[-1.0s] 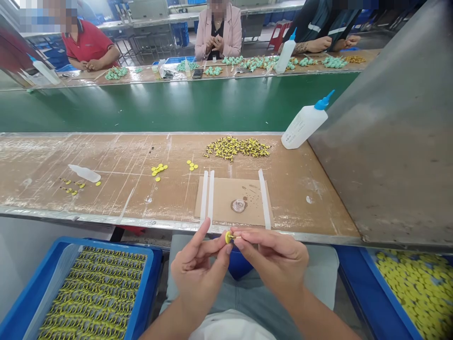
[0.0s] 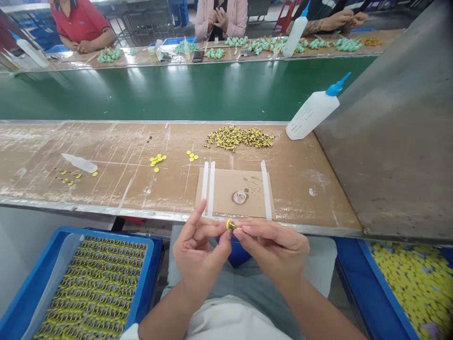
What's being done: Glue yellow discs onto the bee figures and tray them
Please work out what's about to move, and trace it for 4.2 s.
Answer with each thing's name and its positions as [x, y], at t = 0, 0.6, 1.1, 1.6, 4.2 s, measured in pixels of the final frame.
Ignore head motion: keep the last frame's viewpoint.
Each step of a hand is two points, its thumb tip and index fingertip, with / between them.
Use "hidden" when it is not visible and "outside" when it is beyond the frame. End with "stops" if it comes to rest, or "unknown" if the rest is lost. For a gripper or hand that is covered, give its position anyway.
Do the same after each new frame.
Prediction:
bee figure with yellow disc: [231, 226] [236, 227] [232, 250] [225, 235] hidden
left hand: [229, 230]/[202, 201] [223, 227]/[205, 199] [229, 245]/[207, 203] [217, 240]/[184, 210] unknown
right hand: [236, 234]/[244, 233] [243, 230]/[248, 225] [236, 244]/[241, 239] [232, 235]/[237, 230] unknown

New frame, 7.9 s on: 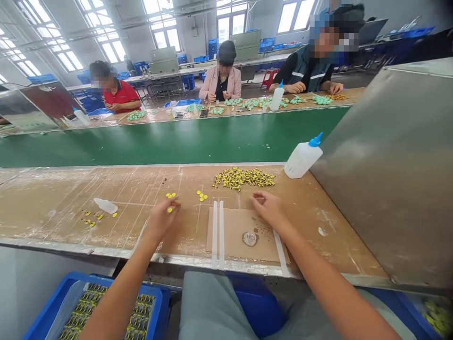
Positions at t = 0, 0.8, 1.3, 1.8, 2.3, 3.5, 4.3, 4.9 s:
yellow disc: hidden hidden [222, 260] [219, 229] [218, 228] [216, 228] [216, 229] [232, 248]
yellow and black bee figure: hidden [248, 191] [269, 220] [257, 229] [252, 234] [252, 233] [248, 234] [255, 243]
right hand: [251, 198]/[253, 196] [242, 192]/[245, 192] [267, 215]/[269, 210] [261, 230]/[260, 224] [258, 236]/[255, 232] [257, 236]/[256, 230] [255, 237]/[250, 234] [260, 244]/[261, 238]

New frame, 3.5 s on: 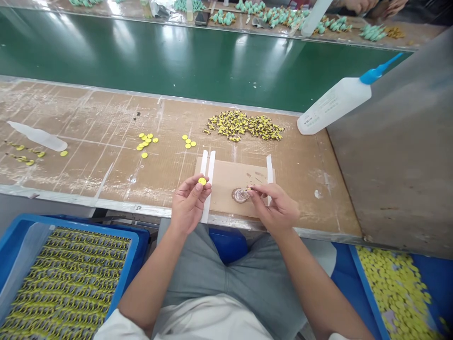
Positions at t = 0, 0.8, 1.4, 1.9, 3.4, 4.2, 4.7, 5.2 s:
yellow disc: [202, 181] [203, 182] [222, 206] [229, 214] [229, 216] [231, 255] [229, 241] [231, 238]
yellow and black bee figure: [247, 190] [242, 191] [257, 204] [239, 215] [235, 217] [234, 248] [235, 242] [238, 238]
left hand: [202, 184]/[201, 177] [203, 185]/[203, 177] [219, 209]/[221, 199] [227, 216]/[229, 206] [228, 219]/[228, 208] [232, 256]/[224, 243] [239, 252]/[219, 222] [229, 247]/[216, 222]
right hand: [252, 193]/[254, 187] [249, 194]/[246, 191] [264, 205]/[268, 198] [246, 217]/[249, 212] [241, 217]/[243, 215] [238, 246]/[246, 239] [240, 242]/[247, 237] [243, 245]/[255, 246]

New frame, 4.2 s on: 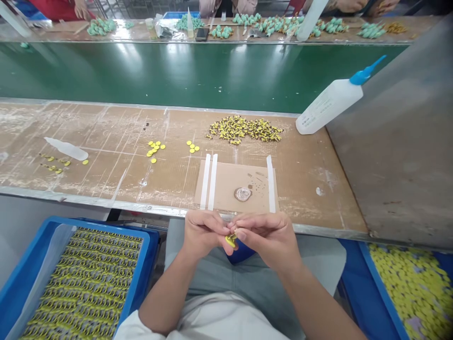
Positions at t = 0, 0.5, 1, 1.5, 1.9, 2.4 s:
yellow disc: [230, 242] [229, 232] [231, 228] [230, 229] [227, 223] [208, 232]
yellow and black bee figure: [233, 236] [234, 232] [237, 229] [237, 231] [233, 225] [214, 233]
left hand: [232, 244]/[225, 233] [238, 241]/[220, 216] [231, 238]/[217, 215] [230, 240]/[214, 213] [227, 230]/[208, 207] [212, 243]/[189, 216]
right hand: [236, 234]/[242, 227] [239, 232]/[245, 227] [241, 234]/[250, 233] [241, 234]/[251, 234] [239, 231]/[246, 227] [219, 235]/[224, 231]

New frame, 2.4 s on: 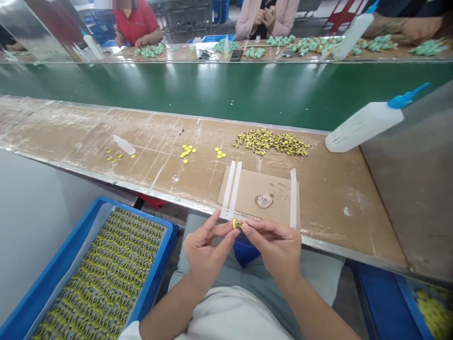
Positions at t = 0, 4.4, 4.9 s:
right hand: [244, 227]/[249, 225] [174, 179]/[178, 175] [193, 150]/[197, 145]

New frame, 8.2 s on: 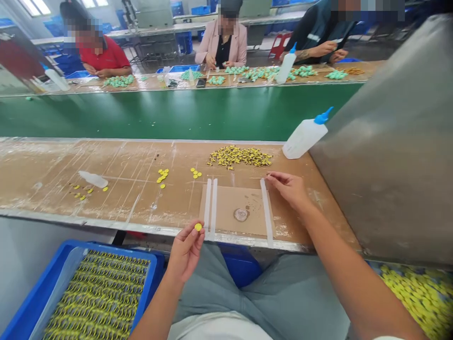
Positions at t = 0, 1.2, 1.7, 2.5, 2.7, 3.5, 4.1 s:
yellow disc: [198, 227] [206, 223] [212, 210] [212, 210] [212, 210] [212, 211] [225, 226]
yellow and black bee figure: [266, 177] [268, 193] [245, 208] [240, 211] [243, 208] [240, 209] [230, 224]
left hand: [198, 232]/[195, 223] [206, 226]/[204, 218] [212, 213]/[211, 206] [213, 213]/[212, 205] [213, 212]/[212, 205] [212, 214]/[211, 207] [223, 227]/[225, 219]
right hand: [266, 178]/[268, 175] [270, 196]/[272, 191] [247, 211]/[249, 206] [244, 212]/[242, 209] [248, 211]/[248, 208] [245, 213]/[240, 210] [237, 225]/[238, 221]

